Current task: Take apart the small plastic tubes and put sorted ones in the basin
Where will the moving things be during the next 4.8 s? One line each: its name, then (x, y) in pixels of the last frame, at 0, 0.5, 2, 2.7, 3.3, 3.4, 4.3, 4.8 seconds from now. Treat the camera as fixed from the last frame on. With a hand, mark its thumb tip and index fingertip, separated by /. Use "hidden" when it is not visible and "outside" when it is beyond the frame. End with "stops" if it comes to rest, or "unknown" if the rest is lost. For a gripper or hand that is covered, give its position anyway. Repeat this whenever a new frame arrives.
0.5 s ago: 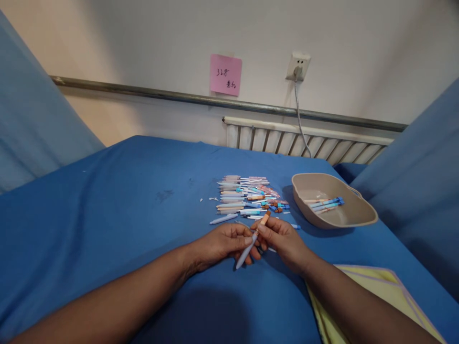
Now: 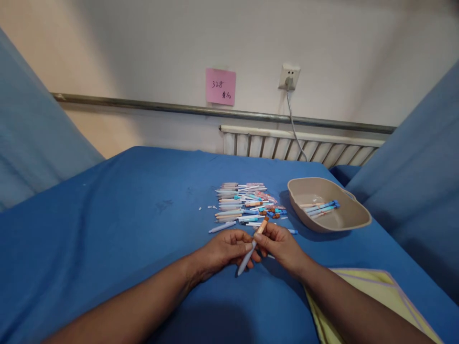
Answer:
orange and grey pen: (253, 246) (242, 218) (258, 212) (329, 205) (324, 215) stops
left hand: (256, 245)/(256, 252) (244, 218)/(245, 219) (260, 220)/(257, 216) (323, 211)/(318, 206) (309, 195)/(304, 196) (283, 194)/(278, 199) (240, 237)/(251, 233) (245, 241)/(247, 243)
right hand: (254, 234)/(258, 241) (251, 243)/(253, 248) (242, 251)/(239, 253) (245, 251)/(239, 248) (254, 236)/(251, 240) (259, 226)/(256, 229) (270, 227)/(266, 229) (272, 227)/(267, 225)

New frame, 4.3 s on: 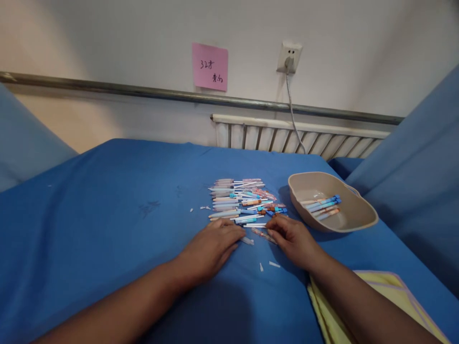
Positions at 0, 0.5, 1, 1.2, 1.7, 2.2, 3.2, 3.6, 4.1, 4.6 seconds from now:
grey pen barrel: (246, 240) (243, 248) (232, 230) (233, 230) (230, 231) (238, 240) (240, 263) (239, 270) (236, 258) (235, 253)
pale blue short pen tube: (296, 232) (296, 232) (296, 232) (296, 232) (296, 232) (296, 232) (296, 232) (296, 232) (296, 232) (282, 229)
white pen refill: hidden hidden (258, 230) (258, 229) (258, 229) (269, 225) (256, 246) (254, 250) (250, 233) (250, 232)
left hand: (238, 245)/(250, 239) (244, 249)/(246, 251) (235, 226)/(232, 225) (234, 226)/(232, 227) (236, 228)/(234, 227) (243, 241)/(245, 240) (252, 255)/(255, 255) (253, 261)/(255, 260) (246, 250)/(249, 248) (248, 248)/(249, 245)
right hand: (271, 231)/(267, 233) (272, 230)/(267, 227) (274, 231)/(271, 234) (272, 231)/(268, 233) (273, 227)/(271, 231) (284, 212)/(281, 218) (262, 234)/(255, 238) (257, 239)/(249, 242) (291, 229)/(288, 232) (285, 234)/(280, 231)

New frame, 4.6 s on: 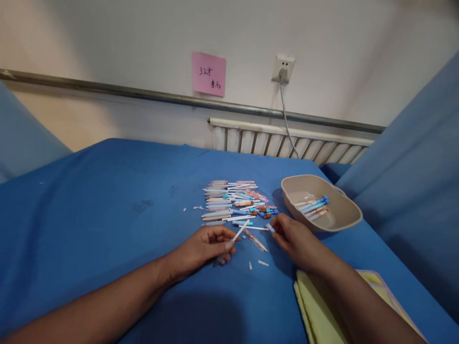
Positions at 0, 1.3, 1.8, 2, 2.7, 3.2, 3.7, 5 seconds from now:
grey pen barrel: (224, 251) (224, 243) (228, 250) (229, 252) (233, 256) (232, 250) (221, 234) (220, 238)
pale blue short pen tube: (272, 229) (263, 234) (253, 244) (250, 249) (253, 256) (256, 249) (268, 233) (266, 244)
white pen refill: (240, 231) (245, 237) (241, 247) hidden hidden hidden (239, 225) (240, 235)
left hand: (237, 246)/(239, 244) (236, 245)/(242, 245) (239, 253)/(245, 247) (242, 256)/(245, 252) (241, 262)/(244, 257) (240, 255)/(247, 251) (230, 233)/(235, 230) (231, 240)/(236, 238)
right hand: (274, 235)/(270, 231) (264, 231)/(261, 235) (255, 245)/(250, 244) (251, 257)/(247, 252) (248, 257)/(248, 263) (252, 253)/(250, 255) (266, 234)/(265, 233) (261, 236)/(254, 234)

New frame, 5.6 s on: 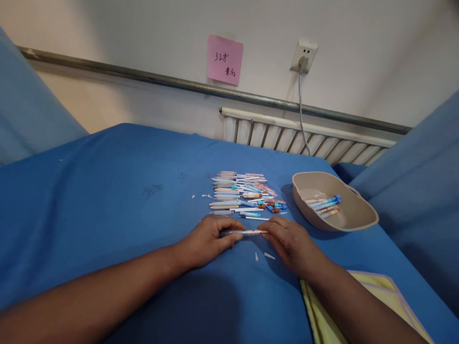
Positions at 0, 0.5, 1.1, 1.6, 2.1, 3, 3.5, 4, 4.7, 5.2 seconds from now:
grey pen barrel: (231, 232) (233, 235) (239, 236) (240, 239) (242, 240) (235, 238) (233, 237) (234, 236) (237, 228) (232, 221)
pink patterned pen tube: (258, 232) (258, 234) (261, 238) (260, 244) (260, 245) (260, 243) (259, 241) (259, 240) (261, 228) (264, 224)
left hand: (242, 237)/(248, 236) (245, 241)/(248, 237) (244, 242)/(249, 237) (245, 245)/(248, 242) (246, 248)/(250, 243) (246, 245)/(248, 242) (246, 242)/(248, 240) (245, 241)/(247, 239) (243, 227)/(244, 224) (239, 224)/(240, 228)
right hand: (264, 236)/(257, 234) (264, 238)/(254, 235) (260, 241)/(257, 242) (258, 243)/(257, 250) (258, 241)/(258, 249) (255, 249)/(254, 236) (257, 250)/(257, 240) (257, 245)/(256, 245) (260, 231)/(259, 233) (262, 222)/(263, 227)

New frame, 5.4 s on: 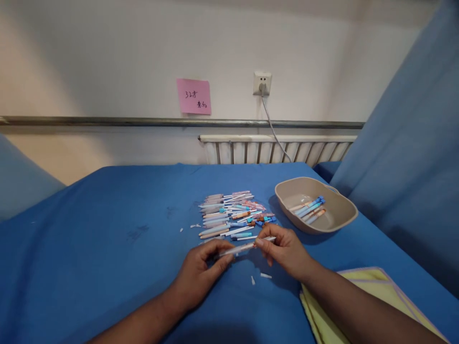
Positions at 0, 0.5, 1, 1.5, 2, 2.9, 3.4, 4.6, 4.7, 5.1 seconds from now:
grey pen barrel: (227, 252) (242, 263) (245, 274) (248, 269) (304, 199) hidden hidden hidden hidden hidden
pink patterned pen tube: (259, 243) (262, 236) (259, 233) (254, 232) (306, 176) (303, 204) (303, 204) hidden hidden hidden
light blue pen barrel: (208, 249) (208, 249) (208, 249) (208, 249) (208, 249) hidden hidden (216, 253) (218, 250) (219, 256)
white pen refill: (246, 238) (246, 238) (246, 238) (246, 238) (246, 238) (246, 238) (246, 238) (246, 238) (246, 238) (250, 247)
left hand: (234, 257)/(237, 253) (244, 271)/(247, 276) (252, 262)/(256, 272) (256, 262)/(256, 272) (314, 198)/(301, 202) (307, 201)/(300, 202) (223, 251)/(223, 254) (217, 256)/(223, 251) (220, 253)/(225, 248) (220, 252)/(225, 246)
right hand: (254, 241)/(259, 247) (256, 251)/(250, 243) (250, 250)/(253, 253) (249, 248)/(250, 252) (242, 249)/(244, 260) (253, 251)/(253, 257) (271, 223)/(271, 228) (269, 248)/(258, 244) (266, 247)/(256, 241) (267, 243)/(258, 241)

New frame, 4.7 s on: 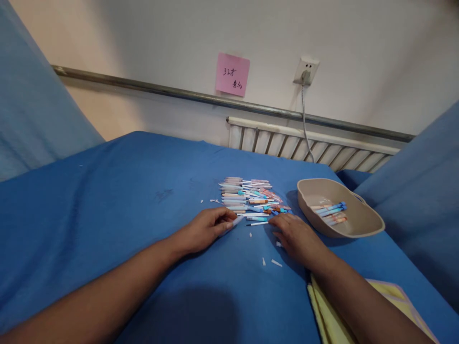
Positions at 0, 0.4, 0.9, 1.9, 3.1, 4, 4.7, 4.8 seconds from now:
light blue pen barrel: (234, 223) (235, 228) (230, 225) (234, 226) (248, 250) (251, 247) (246, 273) (246, 272)
white pen refill: (259, 224) (262, 228) (268, 219) (264, 228) (265, 244) hidden hidden hidden
left hand: (237, 225)/(240, 223) (239, 224)/(242, 220) (238, 220)/(239, 220) (238, 231)/(246, 228) (261, 250)/(261, 258) (258, 242)/(259, 252) (260, 274)/(256, 276) (259, 273)/(256, 275)
right hand: (277, 232)/(268, 225) (278, 229)/(269, 225) (276, 230)/(276, 236) (280, 227)/(279, 235) (262, 247)/(256, 238) (269, 234)/(268, 237) (261, 259)/(269, 265) (261, 259)/(268, 265)

